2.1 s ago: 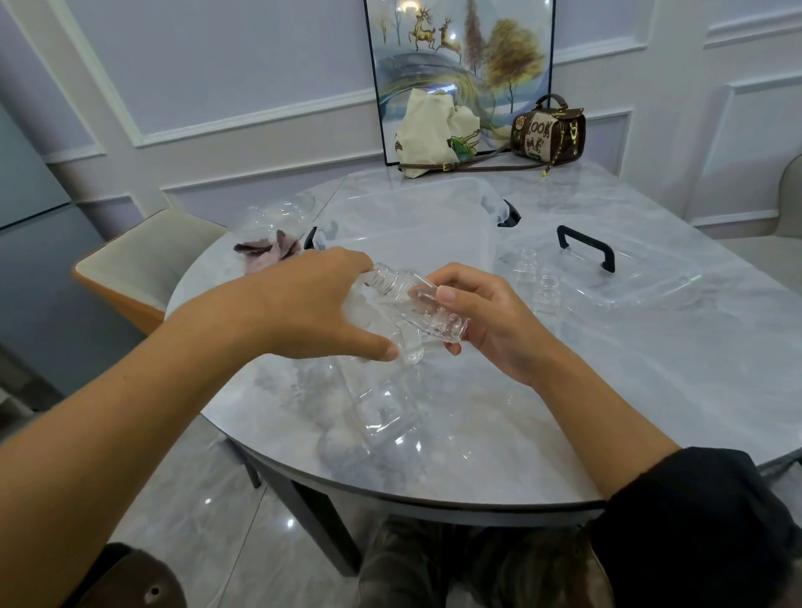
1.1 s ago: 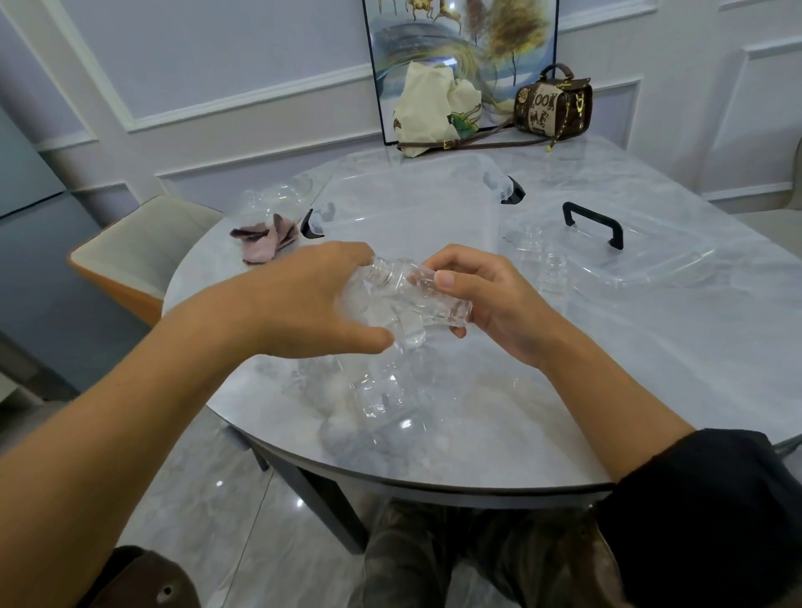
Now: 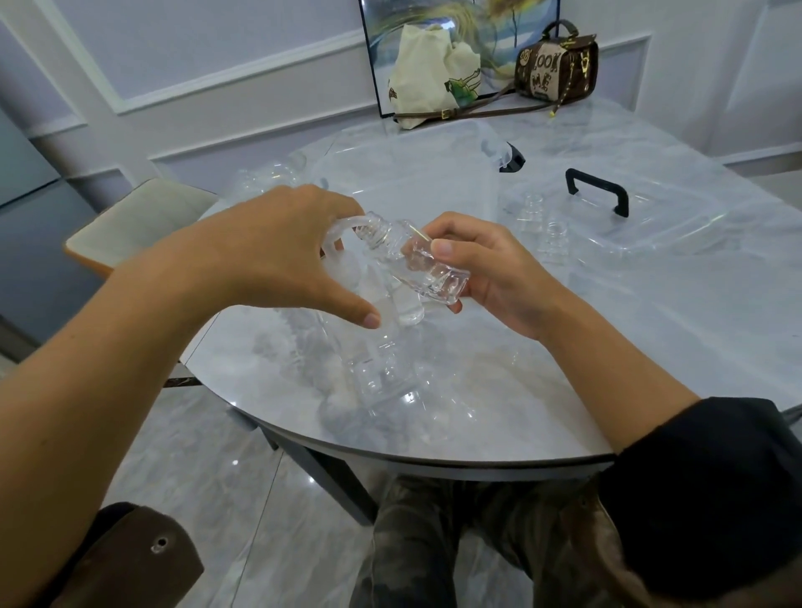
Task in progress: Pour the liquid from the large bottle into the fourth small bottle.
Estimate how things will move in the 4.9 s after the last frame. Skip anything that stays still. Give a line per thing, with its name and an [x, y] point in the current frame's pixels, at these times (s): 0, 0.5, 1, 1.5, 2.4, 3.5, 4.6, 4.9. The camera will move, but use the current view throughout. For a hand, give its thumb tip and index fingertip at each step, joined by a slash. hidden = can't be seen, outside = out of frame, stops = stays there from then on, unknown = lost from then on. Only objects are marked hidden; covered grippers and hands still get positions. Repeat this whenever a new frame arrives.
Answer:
small clear bottle: [420, 261] [419, 270] [417, 267] [414, 269] [416, 269] [416, 276] stops
left hand: [390, 321]/[376, 234] [388, 318]/[371, 256] [391, 321]/[371, 229] [393, 318]/[372, 241] [393, 319]/[376, 226] [382, 319]/[361, 275] [388, 323]/[375, 247] [385, 317]/[366, 239]
right hand: [432, 250]/[414, 255] [429, 258]/[415, 263] [428, 258]/[414, 263] [428, 258]/[413, 261] [427, 259]/[413, 262] [422, 265]/[417, 268] stops

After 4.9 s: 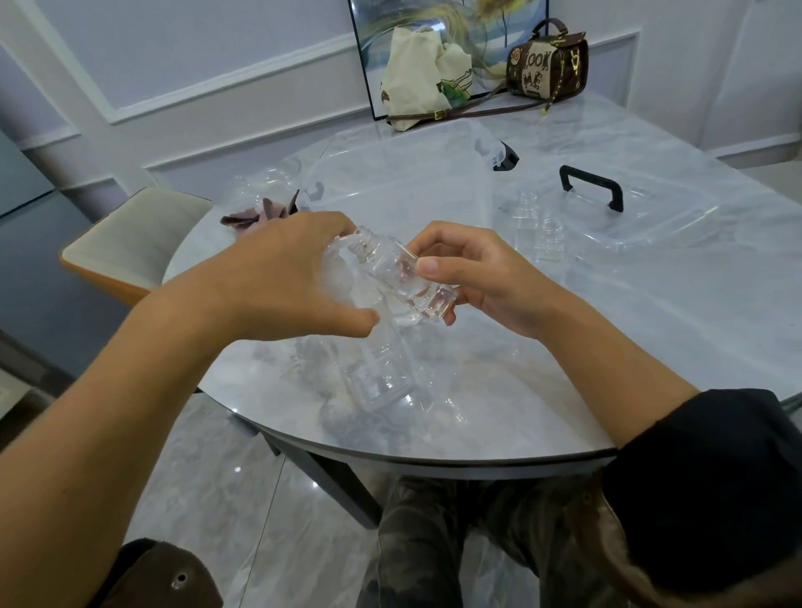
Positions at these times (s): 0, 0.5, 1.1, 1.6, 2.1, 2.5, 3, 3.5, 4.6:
left hand: [383, 318]/[362, 241] [380, 316]/[364, 240] [388, 317]/[366, 239] [386, 314]/[351, 271] [387, 314]/[368, 261] [389, 321]/[382, 242] [389, 313]/[372, 271] [388, 311]/[379, 262] [388, 315]/[370, 267]

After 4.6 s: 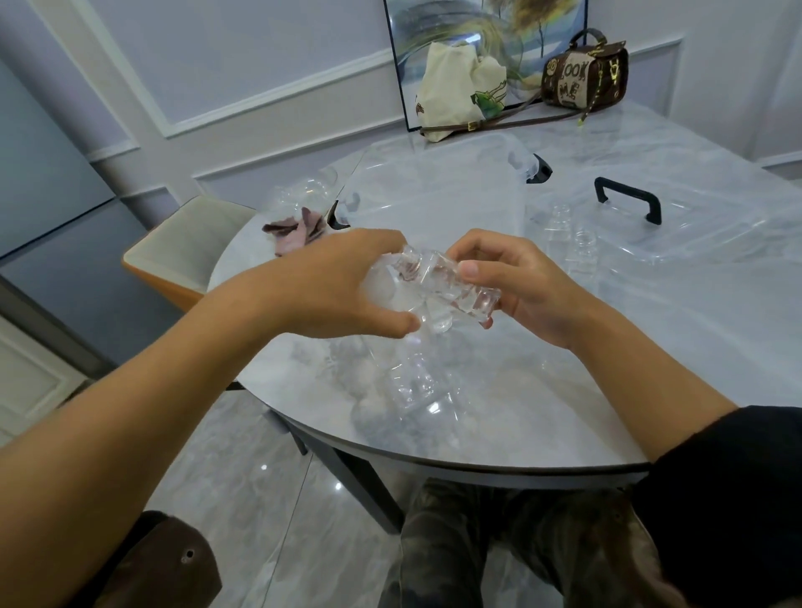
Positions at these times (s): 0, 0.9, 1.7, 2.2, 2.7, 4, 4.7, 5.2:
left hand: [421, 321]/[405, 276] [429, 331]/[414, 241] [415, 322]/[405, 255] [417, 335]/[409, 245] [418, 329]/[414, 247] [426, 327]/[407, 254] [421, 318]/[403, 266] [423, 319]/[403, 267]

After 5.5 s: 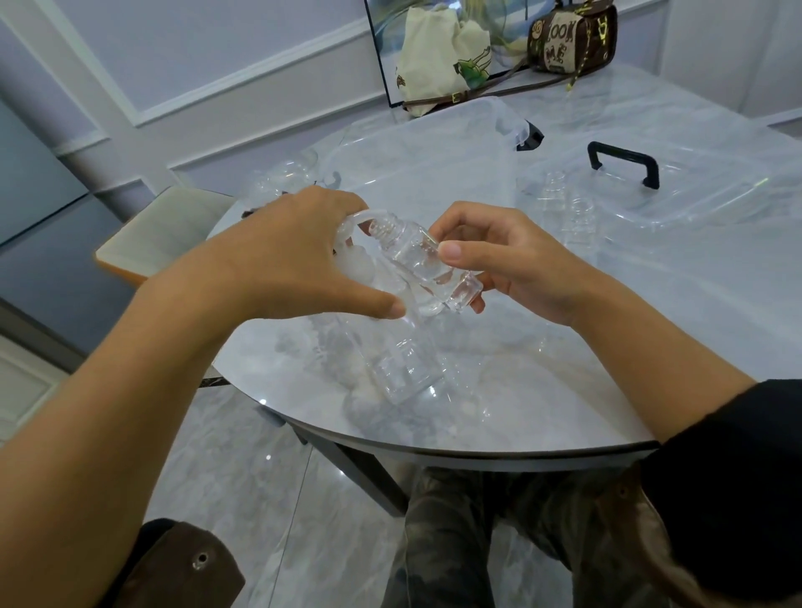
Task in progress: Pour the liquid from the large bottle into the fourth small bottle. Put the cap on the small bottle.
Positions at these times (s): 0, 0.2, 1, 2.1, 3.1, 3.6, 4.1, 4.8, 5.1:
large clear pump bottle: [390, 336] [391, 336] [392, 332] [388, 335] [389, 330] [387, 340] [389, 334] [287, 308] [256, 326]
small clear bottle: [431, 265] [431, 269] [437, 251] [433, 254] [440, 260] [441, 261] [445, 242] [433, 232] [421, 259]
left hand: [416, 306]/[372, 256] [419, 309]/[364, 263] [414, 306]/[373, 254] [417, 300]/[389, 221] [393, 218]/[377, 252] [393, 220]/[374, 245] [330, 163]/[337, 141] [295, 296]/[236, 224] [261, 308]/[205, 251]
right hand: [439, 256]/[434, 258] [435, 261]/[432, 259] [446, 233]/[431, 247] [444, 236]/[432, 248] [444, 239]/[437, 250] [444, 239]/[435, 250] [456, 226]/[438, 240] [446, 216]/[419, 226] [437, 274]/[416, 253]

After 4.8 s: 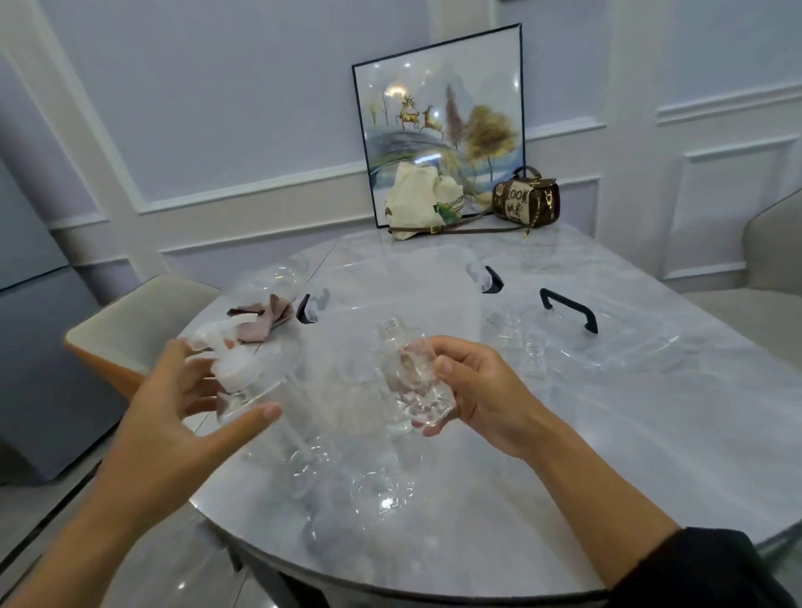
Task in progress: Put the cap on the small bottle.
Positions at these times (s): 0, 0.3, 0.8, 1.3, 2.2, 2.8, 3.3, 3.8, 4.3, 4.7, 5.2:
large clear pump bottle: [273, 429] [236, 441] [173, 431] [231, 425] [237, 412] stops
small clear bottle: [412, 376] [400, 395] [380, 460] [383, 489] [381, 491] [390, 484] stops
white pump cap with tube: hidden hidden hidden [454, 409] [464, 398] [481, 410] [480, 387] [394, 407] [373, 440] [375, 442] [372, 433]
left hand: [284, 420]/[241, 346] [247, 425]/[202, 363] [186, 401]/[129, 369] [245, 386]/[193, 360] [367, 491]/[339, 435] [412, 491]/[391, 432] [418, 487]/[390, 440] [416, 489]/[387, 441] [417, 493]/[390, 443] [418, 493]/[390, 448] [420, 493]/[392, 450]
right hand: [424, 361]/[399, 358] [413, 405]/[395, 381] [392, 485]/[405, 452] [396, 504]/[413, 471] [468, 409]/[462, 381] [476, 414]/[476, 398] [479, 380]/[476, 387] [397, 413]/[396, 400] [373, 450]/[379, 437] [373, 467]/[364, 433] [356, 445]/[361, 418]

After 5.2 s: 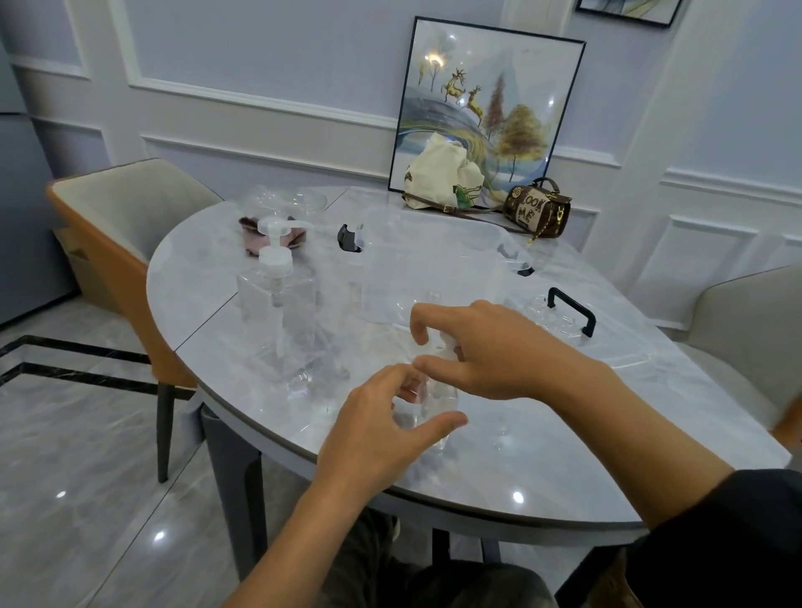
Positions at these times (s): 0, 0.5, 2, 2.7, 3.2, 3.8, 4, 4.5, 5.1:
small clear bottle: [436, 404] [435, 405] [425, 403] [368, 368] [355, 366] stops
white pump cap with tube: [439, 353] [445, 355] [436, 353] [377, 327] [362, 322] [359, 316] stops
white spray cap with tube: hidden hidden hidden [492, 349] [492, 349] [487, 356] [503, 368] [567, 359] [606, 339]
left hand: [467, 414]/[433, 378] [464, 415]/[431, 382] [463, 418]/[415, 384] [407, 369]/[366, 350] [381, 355]/[345, 330] [376, 356]/[339, 334] [375, 363]/[355, 352] [451, 361]/[429, 319] [448, 321]/[425, 315]
right hand: [413, 362]/[419, 341] [409, 372]/[408, 342] [410, 367]/[451, 367] [524, 334]/[529, 343] [498, 364]/[490, 343] [493, 362]/[489, 350] [500, 370]/[502, 363] [549, 357]/[552, 352] [585, 340]/[586, 328]

